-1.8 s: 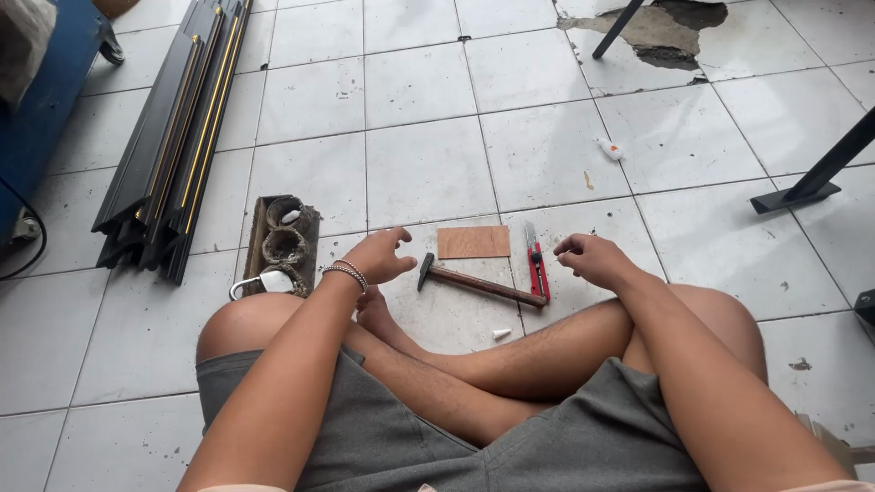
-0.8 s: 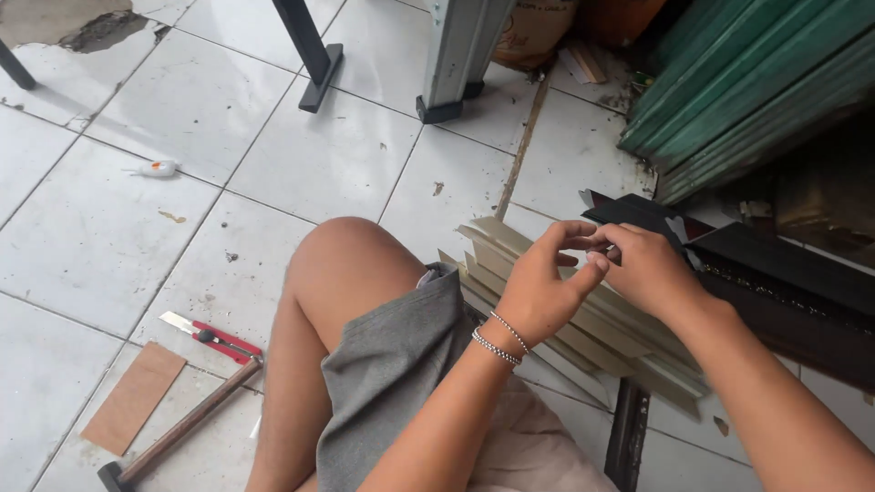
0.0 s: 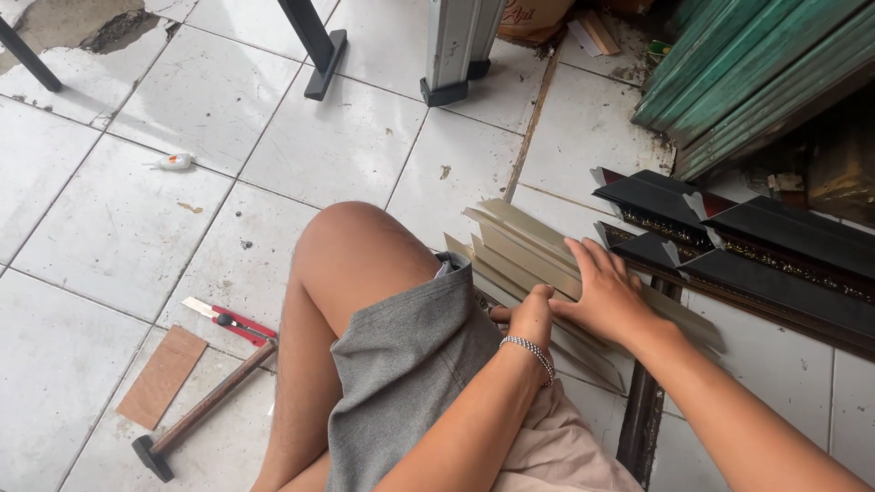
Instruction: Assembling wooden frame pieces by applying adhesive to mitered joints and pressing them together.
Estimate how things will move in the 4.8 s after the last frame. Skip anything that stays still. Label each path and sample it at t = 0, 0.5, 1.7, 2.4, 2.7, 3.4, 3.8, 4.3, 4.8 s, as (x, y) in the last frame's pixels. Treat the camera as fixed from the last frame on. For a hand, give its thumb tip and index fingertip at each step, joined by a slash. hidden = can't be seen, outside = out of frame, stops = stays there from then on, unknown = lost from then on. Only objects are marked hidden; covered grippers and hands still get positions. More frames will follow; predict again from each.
bundle of beige frame strips: (567, 290) (565, 300) (578, 316) (242, 187) (140, 152) (266, 169) stops
long cream mitered frame strip: hidden hidden hidden hidden hidden hidden (219, 198) (86, 217) outside
left hand: (548, 286)/(526, 311) (548, 288)/(508, 311) (542, 276)/(509, 299) (139, 158)/(202, 170) outside/(95, 142) (214, 168)/(230, 192) (168, 205)/(186, 213) (45, 466)/(52, 445) outside
right hand: (544, 303)/(570, 242) (555, 289)/(579, 252) (525, 312)/(543, 279) (259, 258)/(184, 139) (132, 186)/(79, 120) (210, 171)/(217, 134) (307, 219)/(312, 194) (191, 228)/(227, 211) (79, 411)/(116, 379)

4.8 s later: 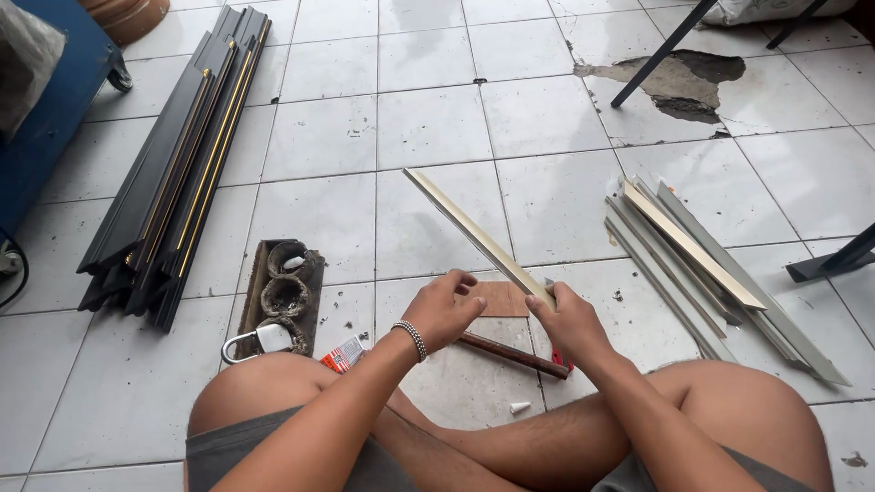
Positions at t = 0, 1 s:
long cream mitered frame strip: (481, 238) (441, 239)
small brown plywood rectangle: (498, 299) (493, 351)
left hand: (480, 302)/(469, 284) (513, 401)/(476, 383)
right hand: (532, 301)/(543, 300) (495, 300)/(502, 263)

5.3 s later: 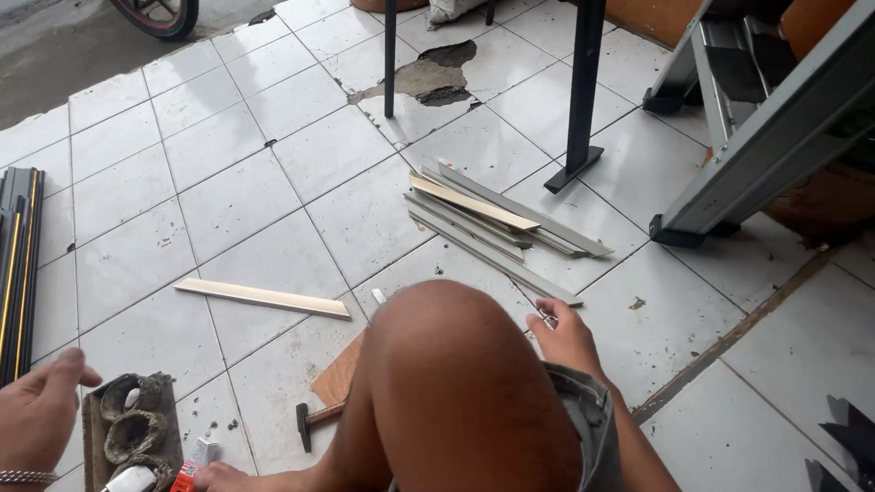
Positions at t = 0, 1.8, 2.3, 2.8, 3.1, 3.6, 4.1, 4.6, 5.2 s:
small white glue bottle: hidden hidden (441, 149) (445, 138) (366, 197) (277, 334) (285, 331) (298, 328) (285, 319)
left hand: (124, 337)/(136, 360) (324, 346)/(322, 319) unknown
right hand: (531, 318)/(538, 305) (411, 206)/(414, 207) (446, 153)/(456, 158) (438, 145)/(446, 141) (361, 200)/(367, 200) (278, 328)/(290, 328) (299, 310)/(301, 312) (313, 310)/(309, 316) (322, 326)/(330, 344)

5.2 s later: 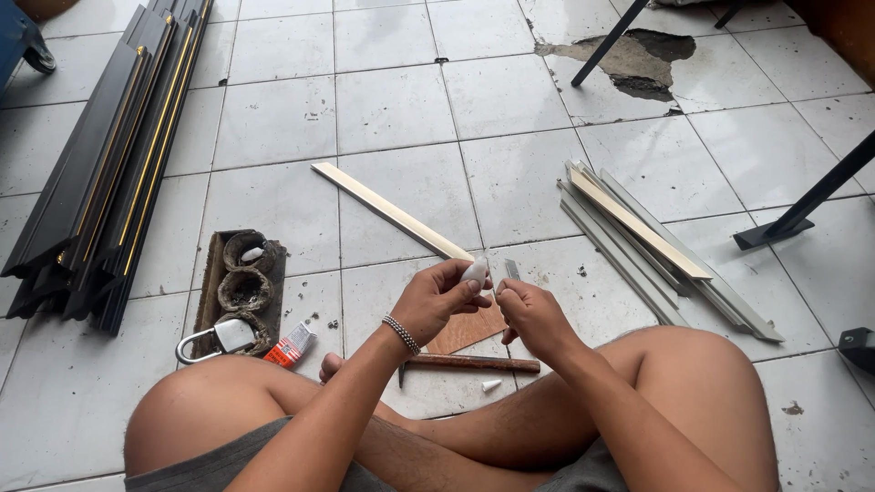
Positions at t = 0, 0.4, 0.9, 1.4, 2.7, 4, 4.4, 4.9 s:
long cream mitered frame strip: (394, 213) (394, 213) (394, 213) (394, 213) (374, 211) (361, 219) (362, 216) (349, 221)
small white glue bottle: (474, 273) (466, 281) (520, 255) (566, 260) (549, 260) stops
left hand: (474, 284)/(483, 272) (476, 294)/(471, 279) (481, 269)/(462, 253) (462, 273)/(444, 259) (436, 263)/(446, 244) (413, 231)/(409, 237) (412, 230)/(407, 230) (422, 236)/(419, 233)
right hand: (498, 294)/(498, 315) (461, 321)/(475, 289) (513, 264)/(520, 260) (560, 274)/(563, 262) (440, 255)/(443, 246) (437, 261)/(437, 239) (455, 252)/(459, 250) (462, 239)/(474, 254)

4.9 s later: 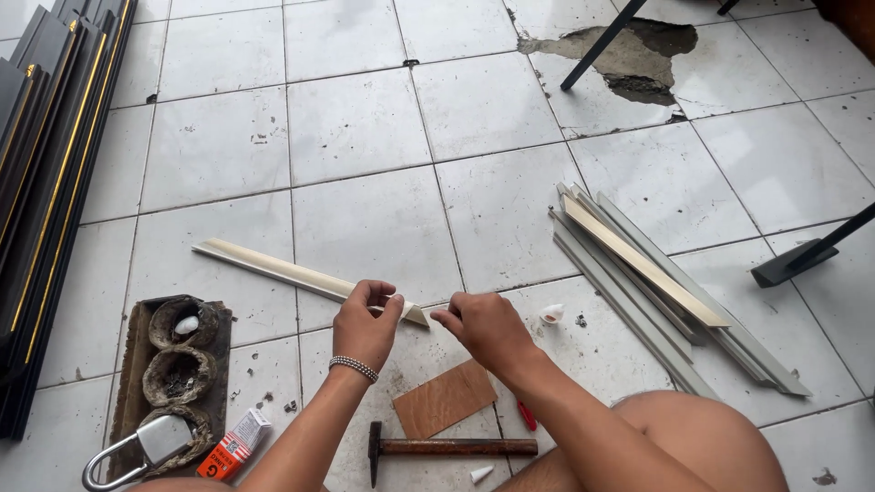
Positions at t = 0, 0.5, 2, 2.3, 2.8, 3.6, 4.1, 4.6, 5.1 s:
long cream mitered frame strip: (312, 280) (310, 289) (282, 274) (282, 274) (282, 274) (282, 274) (303, 284) (304, 295) (303, 294)
short cream mitered frame strip: (644, 261) (626, 249) (382, 242) (395, 249) (388, 257) (378, 245) (423, 233) (420, 238) (434, 236)
left hand: (397, 300)/(394, 294) (418, 319)/(417, 309) (402, 295)/(394, 279) (415, 298)/(401, 285) (413, 297)/(400, 286) (394, 276)/(393, 274) (415, 327)/(412, 305) (425, 326)/(414, 306) (424, 327)/(414, 307)
right hand: (445, 305)/(459, 319) (678, 304)/(680, 278) (421, 344)/(422, 324) (420, 325)/(423, 311) (413, 325)/(420, 328) (422, 314)/(422, 331) (436, 295)/(447, 291) (437, 299)/(443, 314) (441, 297)/(441, 324)

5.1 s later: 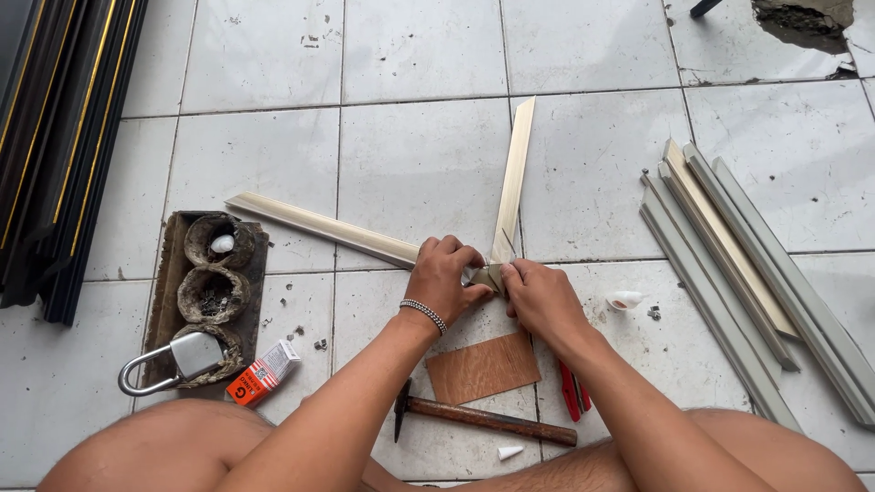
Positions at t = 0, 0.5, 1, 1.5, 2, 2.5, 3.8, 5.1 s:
long cream mitered frame strip: (355, 236) (354, 239) (354, 240) (353, 240) (352, 240) (355, 245) (355, 246) (362, 253)
left hand: (483, 291)/(476, 268) (483, 291)/(476, 269) (478, 290)/(479, 269) (477, 291)/(479, 269) (476, 290)/(479, 269) (480, 291)/(485, 265) (483, 293)/(500, 281) (495, 293)/(509, 283)
right hand: (512, 267)/(506, 296) (508, 267)/(501, 296) (507, 269)/(502, 298) (504, 270)/(501, 301) (504, 272)/(502, 300) (503, 274)/(503, 299) (512, 302)/(502, 303) (621, 299)/(627, 295)

